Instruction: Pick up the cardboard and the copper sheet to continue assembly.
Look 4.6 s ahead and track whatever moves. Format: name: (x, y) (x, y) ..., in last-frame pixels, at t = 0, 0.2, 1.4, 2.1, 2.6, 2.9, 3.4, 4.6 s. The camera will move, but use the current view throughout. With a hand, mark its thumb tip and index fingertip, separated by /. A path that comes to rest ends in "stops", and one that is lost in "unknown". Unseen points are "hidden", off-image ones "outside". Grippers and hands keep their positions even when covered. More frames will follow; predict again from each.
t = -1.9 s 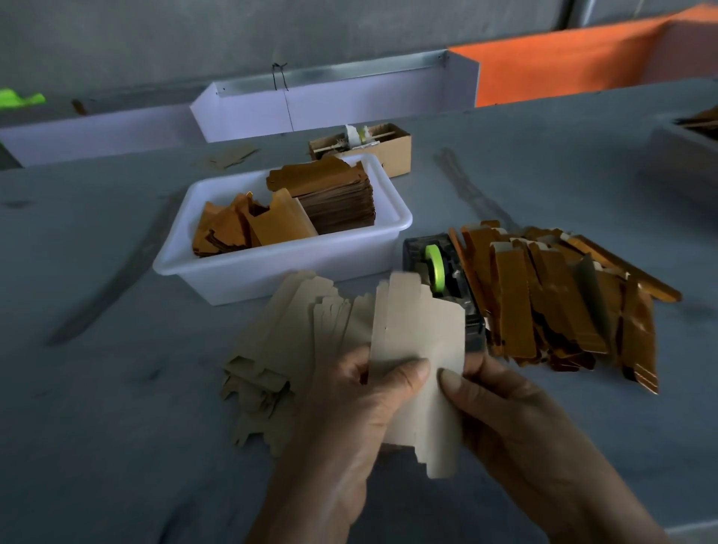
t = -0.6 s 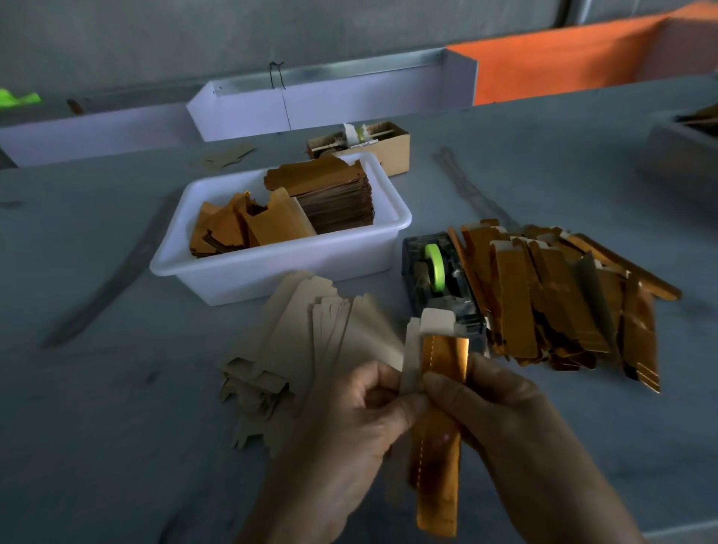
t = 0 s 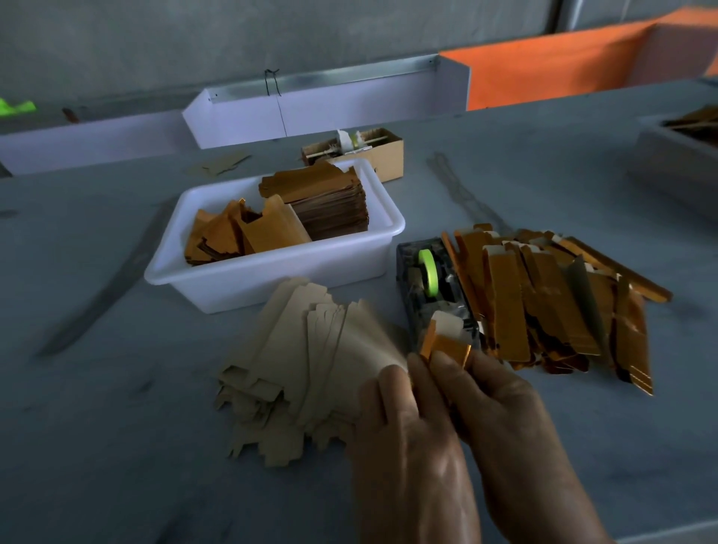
copper-faced cardboard box blank: (442, 365) (450, 376) (416, 352) (430, 330) (458, 329) (455, 328) (470, 340) (458, 319)
left hand: (454, 467)/(435, 392) (448, 382)/(443, 385) (404, 343)/(408, 346) (414, 324)/(412, 332) (436, 317)/(438, 321) (439, 310)/(443, 316) (456, 333)/(459, 338) (433, 330)/(447, 341)
right hand: (428, 358)/(415, 375) (425, 364)/(420, 386) (444, 305)/(442, 324) (456, 330)/(461, 343) (462, 333)/(461, 342) (486, 339)/(480, 345) (459, 349)/(443, 326) (425, 331)/(481, 310)

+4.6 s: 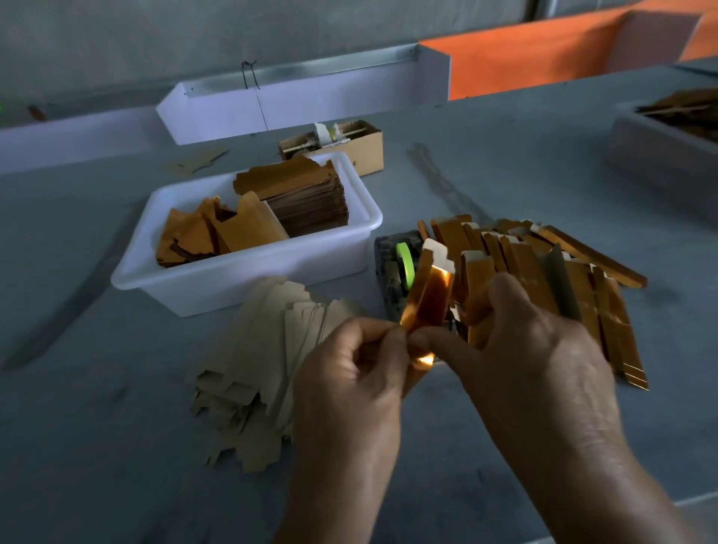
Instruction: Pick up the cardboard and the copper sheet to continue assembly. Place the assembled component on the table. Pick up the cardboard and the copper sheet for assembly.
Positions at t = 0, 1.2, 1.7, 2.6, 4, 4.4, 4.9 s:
copper-faced cardboard box blank: (425, 316) (525, 276) (520, 288) stops
copper-faced cardboard box blank: hidden (356, 377) (340, 377) (373, 354) (412, 403) (416, 396) (440, 371)
left hand: (408, 326)/(422, 337) (343, 350)/(295, 336) (333, 356)/(297, 368) (339, 340)/(334, 357) (422, 374)/(435, 381) (408, 366)/(416, 346) (439, 437)/(429, 409)
right hand: (398, 328)/(455, 304) (527, 247)/(556, 218) (500, 305)/(497, 281) (408, 374)/(389, 362) (415, 360)/(405, 350) (420, 355)/(409, 344) (415, 364)/(413, 378)

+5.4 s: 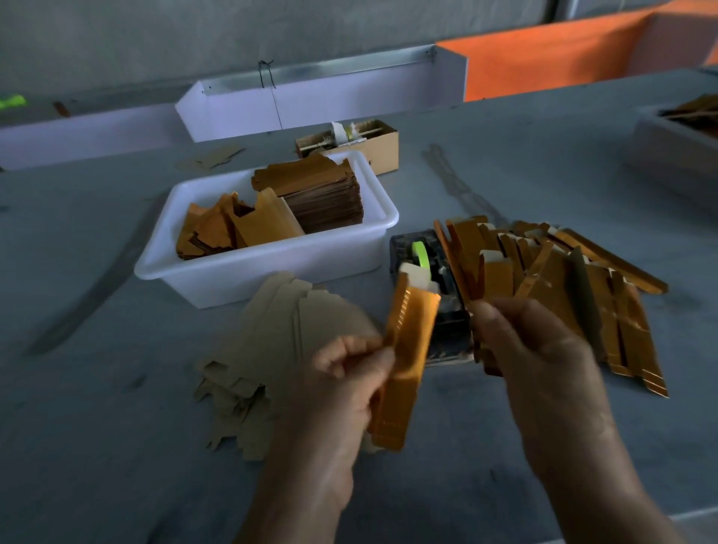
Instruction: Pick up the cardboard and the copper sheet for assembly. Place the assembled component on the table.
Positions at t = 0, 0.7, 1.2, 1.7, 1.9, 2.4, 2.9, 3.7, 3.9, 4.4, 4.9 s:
copper-faced cardboard box blank: (404, 359) (406, 339) (403, 337) (444, 328) (446, 330) (439, 343) (456, 355) (462, 347) (459, 346) (469, 356) (567, 281)
copper-faced cardboard box blank: (331, 325) (331, 325) (331, 325) (331, 325) (331, 325) (331, 325) (331, 325) (331, 325) (331, 325) (331, 325) (346, 366)
left hand: (390, 352)/(394, 352) (396, 327)/(403, 328) (393, 326)/(401, 331) (433, 315)/(437, 314) (434, 309)/(438, 314) (434, 323)/(435, 326) (456, 340)/(463, 343) (444, 350)/(463, 360) (439, 350)/(450, 363) (403, 360)/(399, 344) (315, 343)/(293, 358)
right hand: (475, 311)/(463, 321) (432, 298)/(430, 306) (448, 319)/(455, 327) (448, 333)/(450, 340) (452, 331)/(451, 338) (485, 346)/(481, 345) (454, 356)/(468, 279) (447, 354)/(473, 293) (426, 355)/(481, 302) (461, 340)/(454, 310) (552, 295)/(563, 271)

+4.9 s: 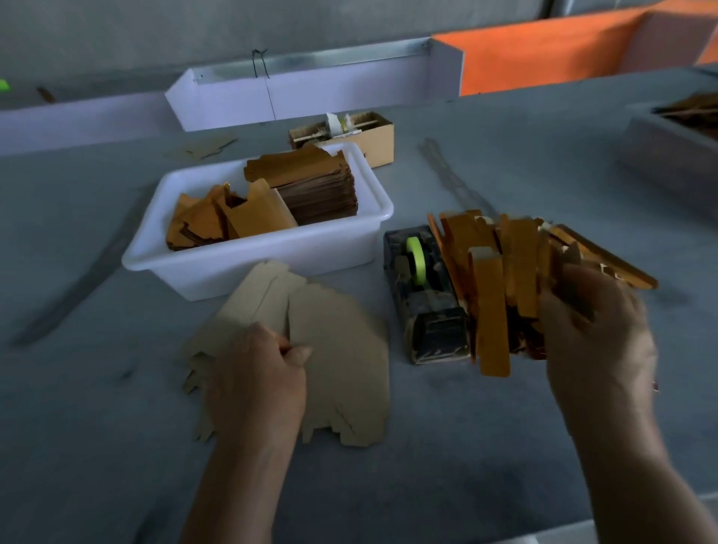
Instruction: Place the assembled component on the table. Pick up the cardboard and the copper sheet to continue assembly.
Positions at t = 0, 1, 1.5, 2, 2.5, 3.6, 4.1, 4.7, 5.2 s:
copper-faced cardboard box blank: (561, 275) (570, 293) stops
copper-faced cardboard box blank: (340, 359) (379, 335) (385, 347) (386, 345) (415, 393) (448, 374) (405, 367) (405, 321) (398, 324)
left hand: (308, 336)/(286, 351) (349, 329)/(355, 338) (401, 342)/(387, 331) (407, 341)/(417, 348) (432, 370)/(441, 349) (426, 409)/(445, 376) (389, 353)/(396, 361) (392, 313)/(396, 320) (383, 315)/(389, 325)
right hand: (546, 288)/(557, 265) (431, 347)/(418, 317) (420, 367)/(409, 359) (404, 362)/(408, 343) (427, 362)/(410, 360) (429, 360)/(424, 368) (457, 316)/(443, 331) (429, 296)/(432, 314) (443, 306)/(445, 312)

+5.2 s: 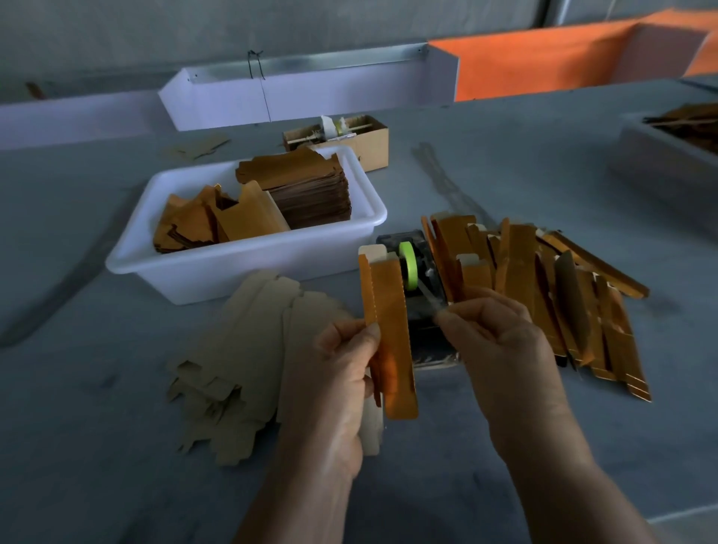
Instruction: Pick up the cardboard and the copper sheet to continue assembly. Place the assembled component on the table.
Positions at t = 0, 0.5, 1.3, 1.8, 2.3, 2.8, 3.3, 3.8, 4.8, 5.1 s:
copper-faced cardboard box blank: (389, 333) (426, 327) (432, 351) (443, 366) (444, 360) (429, 338) (523, 271) (570, 282) stops
copper-faced cardboard box blank: (306, 334) (306, 334) (306, 334) (306, 334) (306, 334) (306, 334) (306, 334) (329, 371) (391, 359) (387, 362)
left hand: (375, 323)/(381, 333) (412, 312)/(417, 323) (421, 325)/(426, 336) (438, 345)/(451, 351) (428, 342)/(447, 362) (413, 336)/(425, 345) (325, 342)/(277, 335) (296, 336)/(277, 351) (416, 351)/(396, 330) (405, 352)/(417, 353)
right hand: (436, 314)/(438, 321) (437, 332)/(433, 343) (459, 350)/(451, 343) (438, 355)/(462, 315) (430, 355)/(459, 337) (435, 366)/(454, 340) (520, 248)/(514, 246) (527, 315)/(526, 286) (419, 365)/(417, 370) (397, 372)/(395, 329)

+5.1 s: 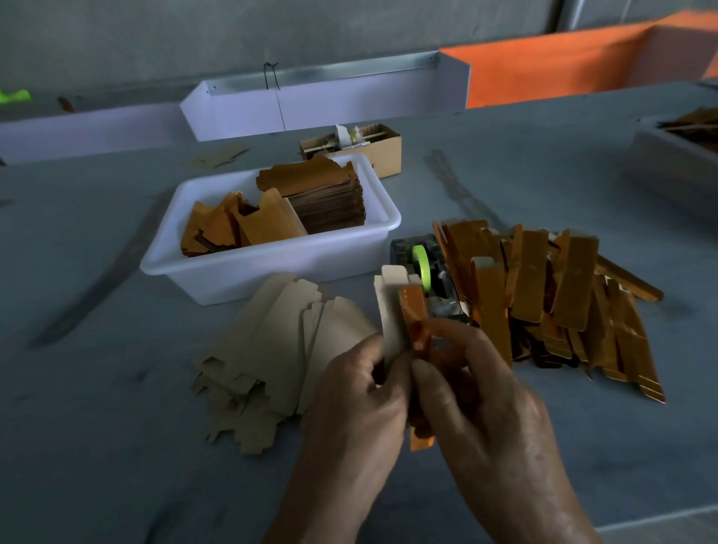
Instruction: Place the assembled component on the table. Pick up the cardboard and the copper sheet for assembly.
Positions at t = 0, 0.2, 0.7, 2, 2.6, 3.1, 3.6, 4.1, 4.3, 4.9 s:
copper-faced cardboard box blank: (406, 350) (403, 354) (441, 410) (417, 380) (398, 332) (395, 336) (441, 321) (436, 328) (437, 345) (451, 358)
left hand: (419, 347)/(431, 350) (418, 339)/(431, 367) (430, 379)/(430, 379) (408, 374)/(418, 378) (387, 331)/(395, 337) (384, 333)/(396, 335) (430, 314)/(431, 314) (430, 312)/(428, 316) (429, 332)/(432, 337) (445, 348)/(459, 353)
right hand: (413, 365)/(411, 325) (415, 364)/(400, 320) (423, 372)/(413, 369) (455, 327)/(441, 349) (436, 302)/(435, 315) (442, 314)/(447, 328) (444, 333)/(446, 340) (478, 330)/(476, 336) (459, 358)/(451, 358) (445, 352)/(468, 324)

